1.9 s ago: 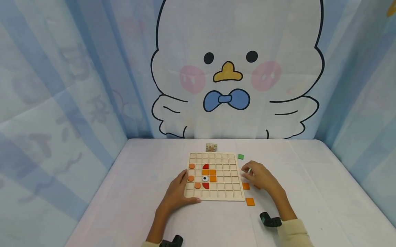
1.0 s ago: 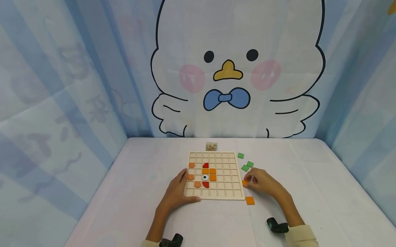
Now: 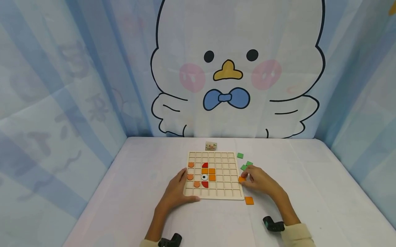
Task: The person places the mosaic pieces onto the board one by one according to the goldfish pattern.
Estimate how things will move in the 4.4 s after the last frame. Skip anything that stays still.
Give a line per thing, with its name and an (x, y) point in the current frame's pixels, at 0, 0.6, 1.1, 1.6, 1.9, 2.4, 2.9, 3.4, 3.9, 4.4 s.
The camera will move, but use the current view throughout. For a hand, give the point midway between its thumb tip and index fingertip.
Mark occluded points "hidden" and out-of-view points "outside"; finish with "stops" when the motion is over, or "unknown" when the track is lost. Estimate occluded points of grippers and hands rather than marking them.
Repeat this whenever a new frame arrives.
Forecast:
orange square tile: (242, 180) (227, 181) (215, 183) stops
right hand: (242, 180) (226, 182) (215, 184) (213, 184) (212, 184) (212, 185) (213, 185) (214, 184) (226, 181) (246, 179)

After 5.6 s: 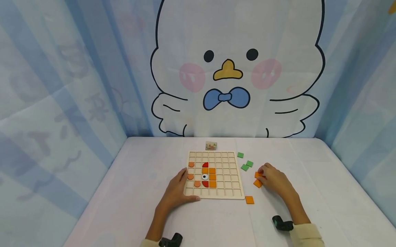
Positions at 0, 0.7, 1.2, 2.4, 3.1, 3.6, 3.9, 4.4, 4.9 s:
orange square tile: (259, 175) (249, 173) (235, 173) (219, 171) stops
right hand: (258, 176) (249, 174) (235, 173) (219, 171) (220, 170) (229, 169) (240, 170) (252, 180) (256, 185)

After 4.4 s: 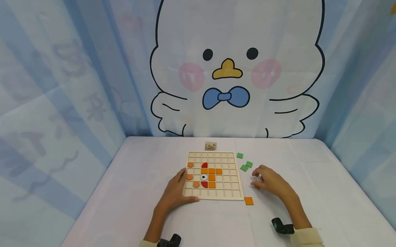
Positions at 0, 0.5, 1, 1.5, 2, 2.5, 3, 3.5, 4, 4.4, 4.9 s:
orange square tile: (257, 184) (257, 183) (257, 184) (256, 183) (249, 180) (237, 179) (225, 178) (220, 177) stops
right hand: (252, 180) (256, 185) (257, 185) (255, 184) (249, 181) (237, 180) (224, 178) (220, 178) stops

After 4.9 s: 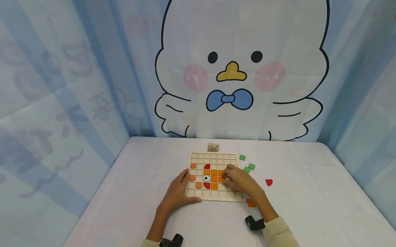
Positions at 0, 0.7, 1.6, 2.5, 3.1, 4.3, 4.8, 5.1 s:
orange square tile: (251, 203) (251, 203) (250, 202) (251, 201) (250, 195) (222, 185) stops
right hand: (223, 180) (234, 185) (249, 201) (248, 202) (248, 195) (221, 186) (221, 186) (224, 181)

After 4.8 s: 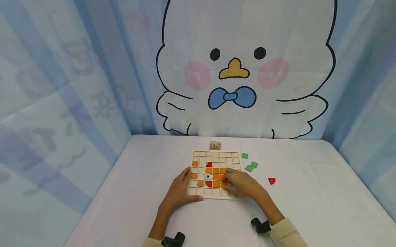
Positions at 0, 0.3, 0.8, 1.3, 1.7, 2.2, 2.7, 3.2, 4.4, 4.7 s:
green square tile: (245, 156) (245, 156) (245, 156) (245, 155) (245, 154) (245, 156) (235, 156) (230, 159) stops
right hand: (223, 185) (227, 180) (241, 164) (245, 156) (245, 155) (245, 155) (236, 157) (230, 159) (236, 159) (242, 163)

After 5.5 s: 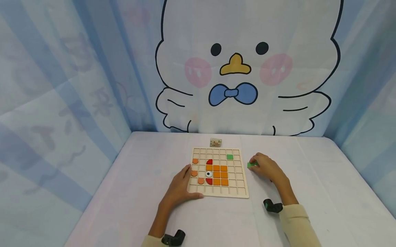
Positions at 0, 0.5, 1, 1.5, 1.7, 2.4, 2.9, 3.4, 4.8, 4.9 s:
green square tile: (251, 165) (241, 163) (230, 162) stops
green square tile: hidden hidden (259, 163) (259, 163) (259, 163) (259, 162) (258, 162) (253, 162) (237, 162) (237, 162)
right hand: (250, 165) (240, 163) (231, 163) (230, 163) (230, 163) (248, 159) (257, 162) (253, 162) (237, 163) (237, 163)

